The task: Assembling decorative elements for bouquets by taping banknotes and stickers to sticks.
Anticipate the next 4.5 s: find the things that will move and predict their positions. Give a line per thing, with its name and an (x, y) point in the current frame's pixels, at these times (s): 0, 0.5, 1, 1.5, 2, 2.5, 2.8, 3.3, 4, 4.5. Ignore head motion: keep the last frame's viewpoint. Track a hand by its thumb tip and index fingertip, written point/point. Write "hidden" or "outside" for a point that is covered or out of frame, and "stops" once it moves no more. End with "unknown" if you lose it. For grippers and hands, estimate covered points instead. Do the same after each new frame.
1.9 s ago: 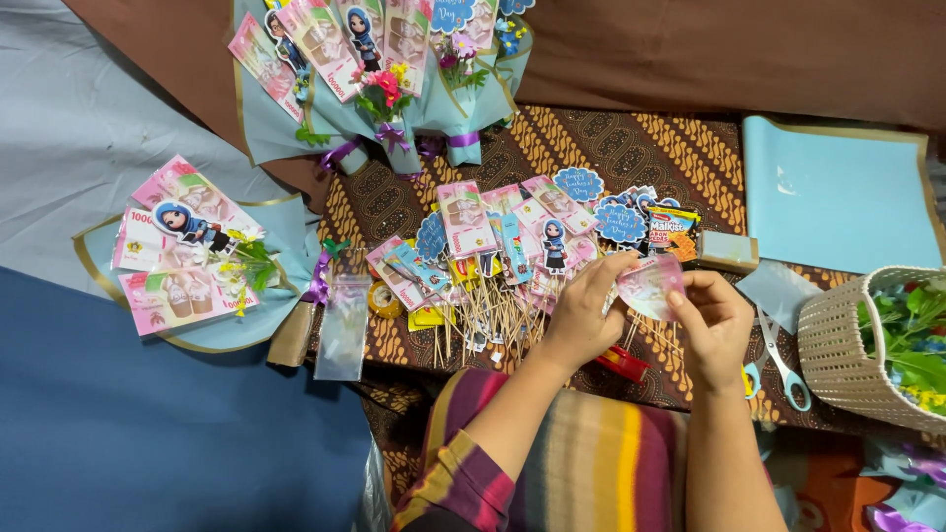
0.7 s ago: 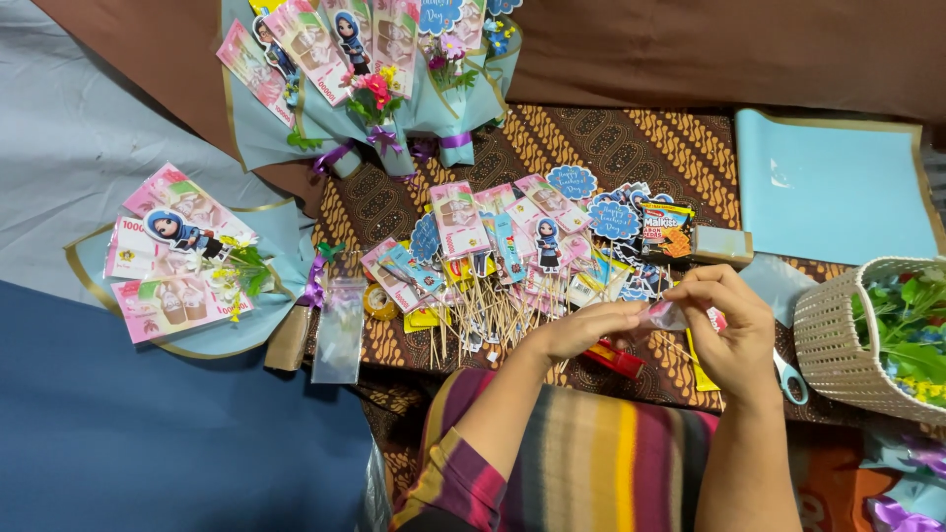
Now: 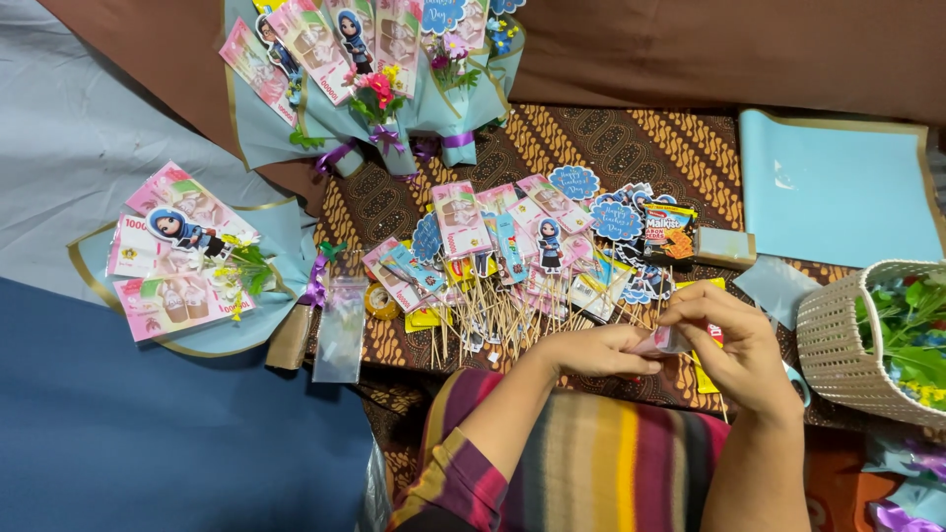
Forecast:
pink banknote: (662, 341) (676, 327) (635, 268) (650, 279) (650, 289) (652, 295) (660, 295) (660, 290) (668, 284) (658, 293)
left hand: (659, 370)/(632, 367) (655, 360)/(659, 368) (627, 311)/(637, 285) (623, 306)/(634, 283) (634, 311)/(641, 292) (645, 317)/(638, 314) (653, 312)/(656, 290) (636, 288)/(641, 287) (641, 295)/(648, 281) (635, 302)/(649, 286)
right hand: (680, 320)/(664, 322) (711, 287)/(706, 278) (632, 296)/(646, 270) (667, 286)/(665, 279) (667, 294)/(663, 300) (671, 318)/(665, 307) (679, 305)/(680, 301) (674, 293)/(674, 304) (678, 288)/(678, 294) (666, 288)/(674, 286)

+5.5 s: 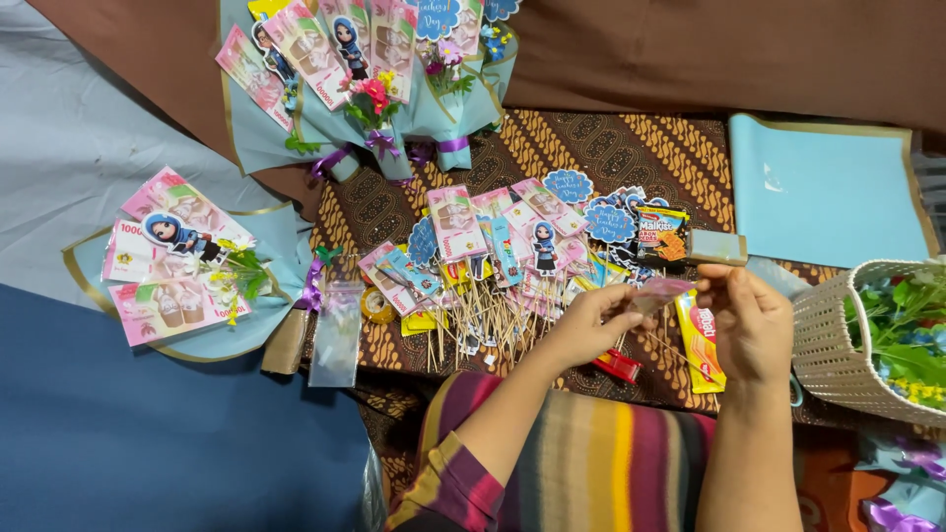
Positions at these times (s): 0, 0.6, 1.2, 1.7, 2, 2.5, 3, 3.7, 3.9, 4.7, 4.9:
pink banknote: (659, 293) (657, 311) (662, 317) (663, 319) (669, 331) (680, 341) (661, 285) (661, 279) (649, 279) (622, 272) (620, 272)
left hand: (640, 318)/(656, 300) (628, 312)/(645, 303) (621, 329)/(640, 316) (638, 326)/(639, 328) (641, 337)/(671, 331) (657, 356)/(665, 377) (651, 317)/(643, 296) (639, 300)/(632, 270) (640, 298)/(638, 262) (606, 279)/(591, 236) (619, 281)/(597, 238)
right hand: (734, 273)/(706, 271) (675, 307)/(673, 307) (693, 300)/(681, 294) (695, 312)/(680, 308) (700, 321)/(686, 324) (716, 309)/(703, 306) (664, 308)/(674, 284) (651, 303)/(660, 274) (647, 299)/(659, 277) (636, 304)/(642, 275) (639, 304)/(645, 275)

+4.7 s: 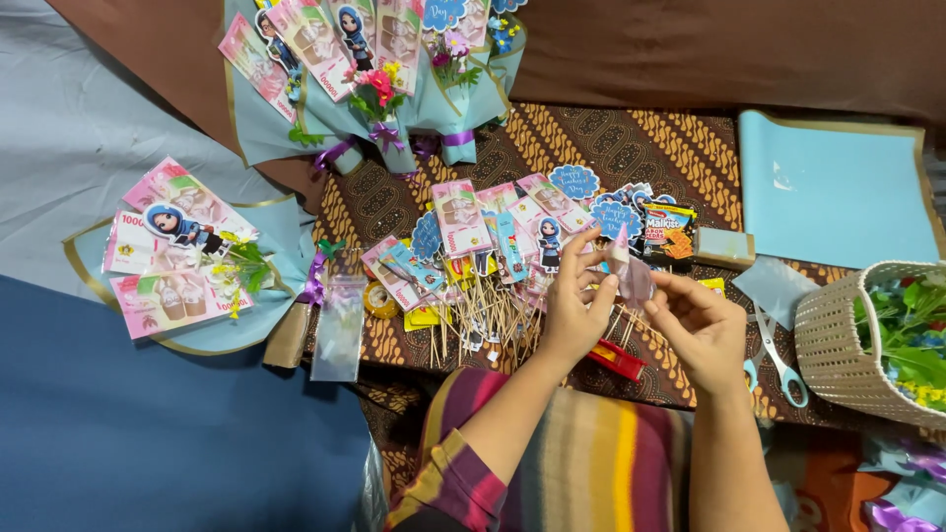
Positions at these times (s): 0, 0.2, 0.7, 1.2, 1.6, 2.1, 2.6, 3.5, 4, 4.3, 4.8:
pink banknote: (630, 272) (627, 273) (628, 265) (630, 261) (657, 271) (659, 279) (657, 281) (662, 280) (653, 298) (654, 302) (695, 268)
left hand: (613, 279)/(599, 235) (627, 282)/(605, 238) (599, 282)/(584, 243) (604, 282)/(597, 257) (629, 289)/(626, 278) (637, 296)/(642, 276) (631, 292)/(633, 284) (609, 281)/(619, 271) (618, 290)/(631, 280) (624, 299)/(634, 294) (610, 293)/(629, 279)
right hand: (643, 305)/(650, 275) (646, 305)/(653, 275) (682, 285)/(692, 260) (690, 280)/(697, 272) (686, 277)/(691, 271) (668, 284)/(680, 275) (676, 288)/(683, 278) (672, 305)/(666, 286) (668, 314)/(667, 300) (689, 303)/(689, 274) (728, 302)/(701, 250)

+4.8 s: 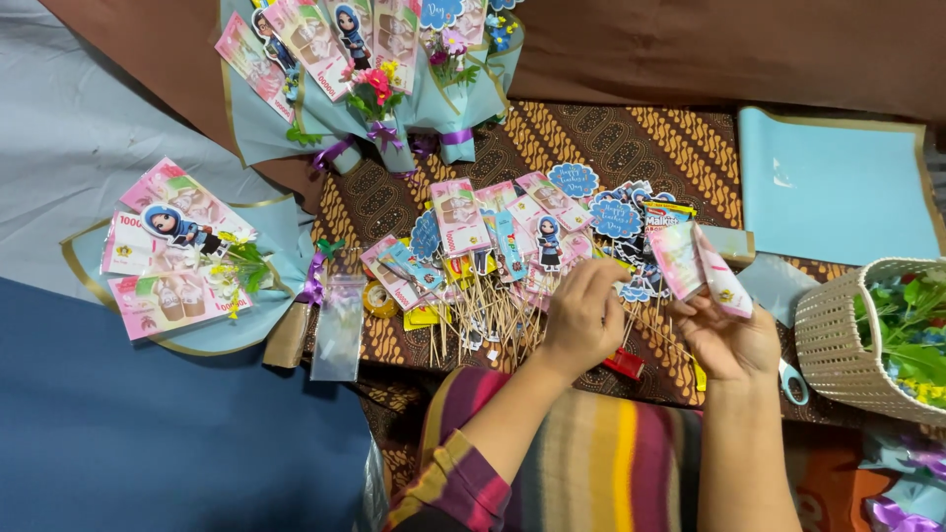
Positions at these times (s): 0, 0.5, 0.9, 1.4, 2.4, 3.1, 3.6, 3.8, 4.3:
pink banknote: (695, 266) (678, 274) (671, 306) (670, 327) (655, 283) (603, 250) (621, 252) stops
left hand: (609, 291)/(628, 277) (635, 297)/(677, 276) (645, 301)/(669, 281) (666, 349)/(671, 342) (636, 307)/(647, 292) (617, 280)/(633, 270) (630, 278)/(647, 268) (637, 294)/(635, 274) (636, 290)/(635, 278)
right hand: (728, 300)/(700, 248) (687, 294)/(665, 280) (674, 314)/(674, 318) (683, 318)/(683, 318) (627, 293)/(652, 291) (654, 293)/(646, 288) (632, 300)/(624, 298) (635, 306)/(625, 311) (665, 291)/(652, 286)

